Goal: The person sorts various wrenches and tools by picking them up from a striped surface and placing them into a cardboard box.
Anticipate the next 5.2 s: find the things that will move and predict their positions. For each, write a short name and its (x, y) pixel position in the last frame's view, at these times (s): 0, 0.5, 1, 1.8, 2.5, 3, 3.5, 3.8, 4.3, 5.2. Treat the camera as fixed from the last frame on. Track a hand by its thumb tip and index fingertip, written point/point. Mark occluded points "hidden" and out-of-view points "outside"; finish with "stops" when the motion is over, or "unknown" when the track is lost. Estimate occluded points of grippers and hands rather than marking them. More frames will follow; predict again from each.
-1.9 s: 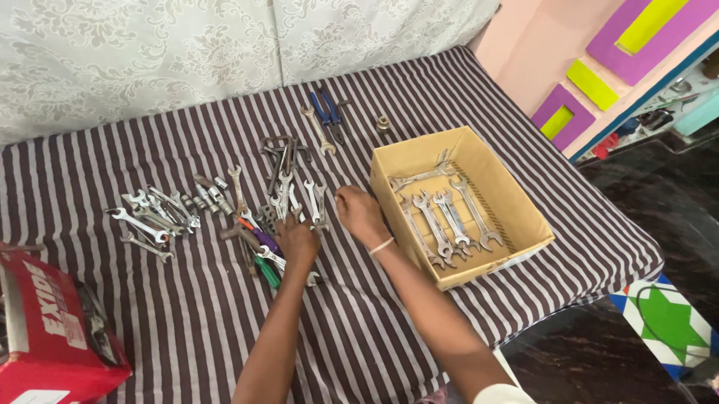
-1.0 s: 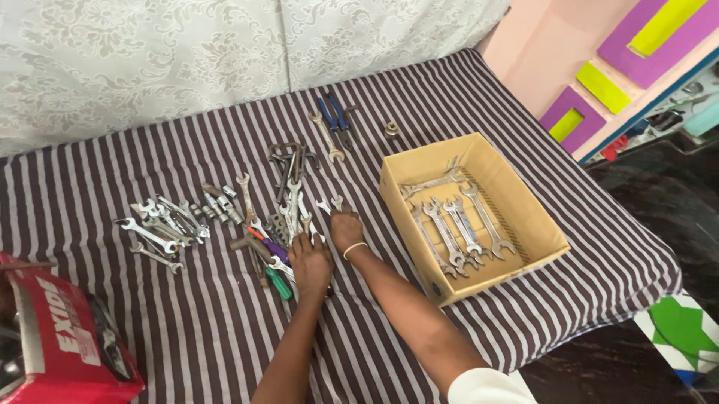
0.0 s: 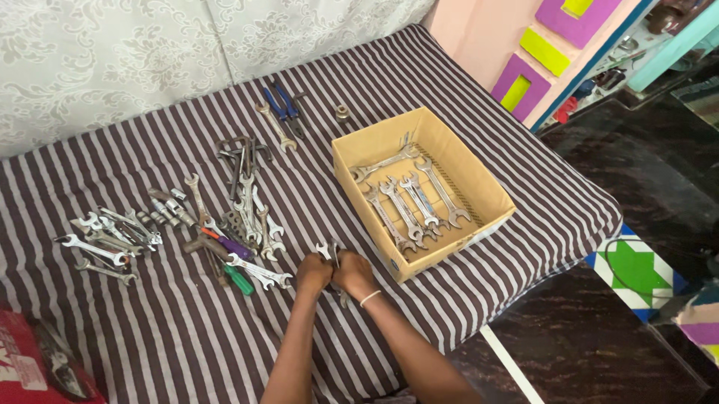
small bunch of silver wrenches: (333, 265) (327, 261) (341, 242) (424, 169) (432, 182) (433, 187) (418, 191) (407, 201) stops
left hand: (329, 261)/(324, 265) (323, 253)/(324, 248) (333, 229)/(334, 223) (415, 200)/(408, 199) (418, 213)/(409, 215) (419, 214)/(410, 214) (394, 187)/(392, 177) (391, 185)/(388, 175) (395, 188)/(391, 175) (345, 207)/(338, 188)
right hand: (331, 269)/(336, 261) (322, 259)/(321, 251) (338, 236)/(335, 234) (428, 172)/(429, 168) (438, 187)/(439, 181) (439, 182)/(438, 178) (411, 188)/(417, 183) (405, 196)/(407, 189) (405, 195)/(409, 189) (370, 171)/(373, 172)

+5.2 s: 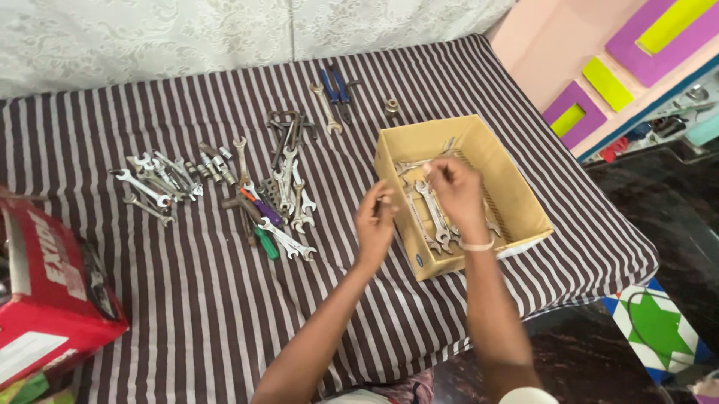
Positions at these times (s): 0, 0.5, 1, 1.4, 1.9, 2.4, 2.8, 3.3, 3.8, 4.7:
purple and orange screwdrivers: (262, 206) (262, 206) (262, 206) (254, 195) (273, 192) (315, 188) (332, 168) (370, 163) (448, 156) (441, 172)
brown tubular socket spanner: (250, 209) (250, 209) (250, 209) (266, 201) (285, 191) (304, 181) (317, 158) (350, 156) (433, 147) (429, 172)
left hand: (390, 199)/(387, 180) (260, 228)/(252, 215) (250, 239)/(247, 234) (248, 228)/(242, 229) (255, 234)/(255, 234) (246, 238)/(237, 231) (239, 240)/(232, 230) (241, 242)/(236, 233) (242, 240)/(235, 232) (348, 195)/(346, 185)
right hand: (424, 170)/(425, 171) (298, 228)/(302, 226) (269, 213)/(269, 202) (254, 211)/(262, 195) (265, 208)/(273, 200) (304, 179)/(306, 176) (322, 163)/(319, 158) (354, 162)/(355, 157) (435, 144)/(435, 145) (433, 166)/(437, 165)

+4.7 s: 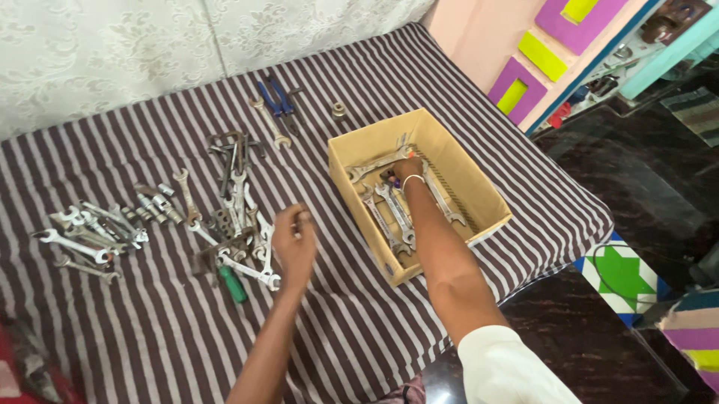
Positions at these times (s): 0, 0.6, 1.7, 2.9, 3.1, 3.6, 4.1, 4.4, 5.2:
purple and orange screwdrivers: (402, 168) (409, 159) (369, 199) hidden hidden hidden hidden hidden hidden
rusty T-shaped socket wrench: (213, 256) (213, 256) (213, 256) (213, 256) (213, 256) (213, 256) (226, 239) (221, 239) (240, 223)
left hand: (305, 217)/(301, 206) (423, 193)/(418, 181) (447, 251)/(428, 230) (416, 230)/(421, 244) (358, 214)/(378, 239) (243, 227)/(240, 223) (224, 232)/(228, 232) (227, 235)/(225, 231) (257, 227)/(254, 222)
right hand: (393, 164)/(398, 162) (396, 161)/(399, 164) (373, 204)/(374, 204) (354, 157)/(353, 157) (311, 166)/(309, 167) (235, 209)/(235, 208) (232, 232)/(235, 227) (241, 240)/(240, 237) (258, 233)/(258, 230)

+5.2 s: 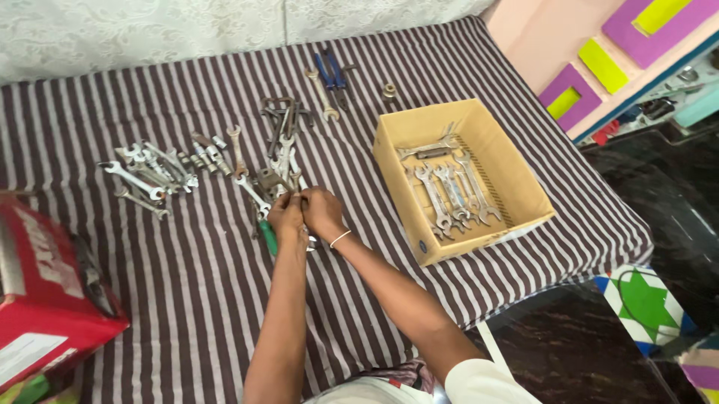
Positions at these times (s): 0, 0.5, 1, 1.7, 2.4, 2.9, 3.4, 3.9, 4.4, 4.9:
rusty T-shaped socket wrench: (282, 189) (321, 158) (419, 130) (421, 168) (414, 182) stops
left hand: (296, 195)/(294, 190) (340, 167)/(332, 157) (432, 139)/(426, 136) (429, 165)/(432, 170) (448, 165)/(438, 161) (460, 181)/(461, 162) (309, 193)/(309, 185) (279, 181)/(274, 180) (287, 174)/(288, 175) (287, 168)/(281, 167)
right hand: (301, 199)/(300, 197) (342, 176)/(344, 166) (431, 145)/(431, 149) (426, 176)/(431, 175) (423, 183)/(426, 175) (436, 148)/(442, 147) (356, 171)/(359, 159) (305, 195)/(307, 186) (302, 181)/(305, 177) (295, 183)/(306, 178)

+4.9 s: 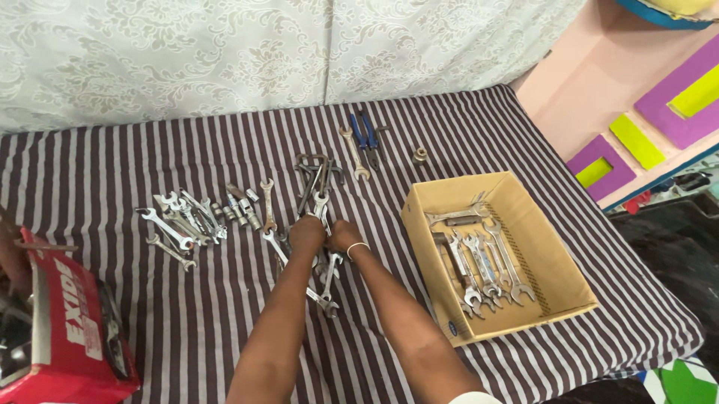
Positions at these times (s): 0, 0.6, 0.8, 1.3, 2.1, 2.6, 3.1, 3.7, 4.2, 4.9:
shiny open-end wrench: (322, 218) (359, 235) (366, 247) (391, 249) (492, 188) (469, 199) (457, 201) (452, 213) (454, 215) (459, 219)
long dull steel open-end wrench: (317, 219) (334, 236) (348, 248) stops
left hand: (317, 225)/(311, 223) (341, 245)/(331, 243) (354, 255)/(342, 252) (383, 261)/(383, 247) (524, 215)/(501, 184) (505, 223)/(481, 205) (504, 226)/(482, 211) (504, 228)/(491, 214) (480, 279)/(476, 256) (381, 324)/(377, 313)
right hand: (324, 242)/(334, 237) (350, 243)/(351, 236) (363, 251)/(361, 244) (385, 259)/(384, 253) (489, 185)/(486, 184) (472, 190)/(470, 189) (460, 202)/(459, 203) (471, 197)/(468, 201) (467, 201)/(464, 200) (339, 263)/(329, 257)

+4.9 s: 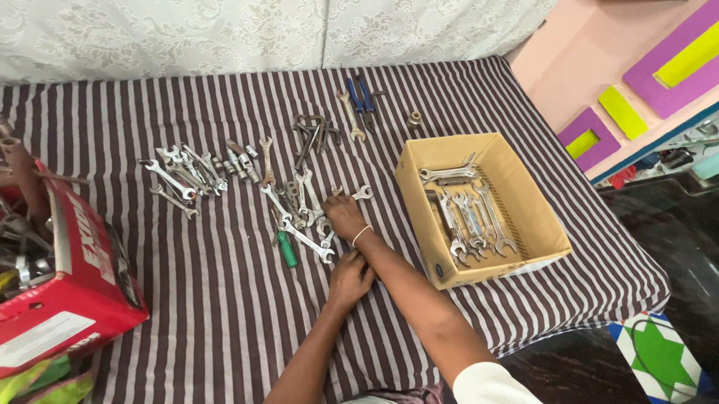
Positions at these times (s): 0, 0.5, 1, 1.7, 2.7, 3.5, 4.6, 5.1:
long dull steel open-end wrench: (339, 204) (344, 214) (360, 216) (371, 171) (464, 165) (444, 169) (440, 179) (445, 179)
left hand: (372, 267)/(369, 257) (374, 265)/(368, 257) (375, 262)/(374, 259) (401, 264)/(406, 262) (487, 221)/(499, 222) (468, 208)/(473, 209) (469, 209)/(477, 204) (469, 211)/(479, 207)
right hand: (333, 214)/(324, 208) (336, 217)/(329, 212) (352, 216)/(348, 215) (373, 181)/(371, 178) (460, 166)/(448, 157) (435, 170)/(425, 162) (439, 176)/(438, 177) (443, 179)/(443, 169)

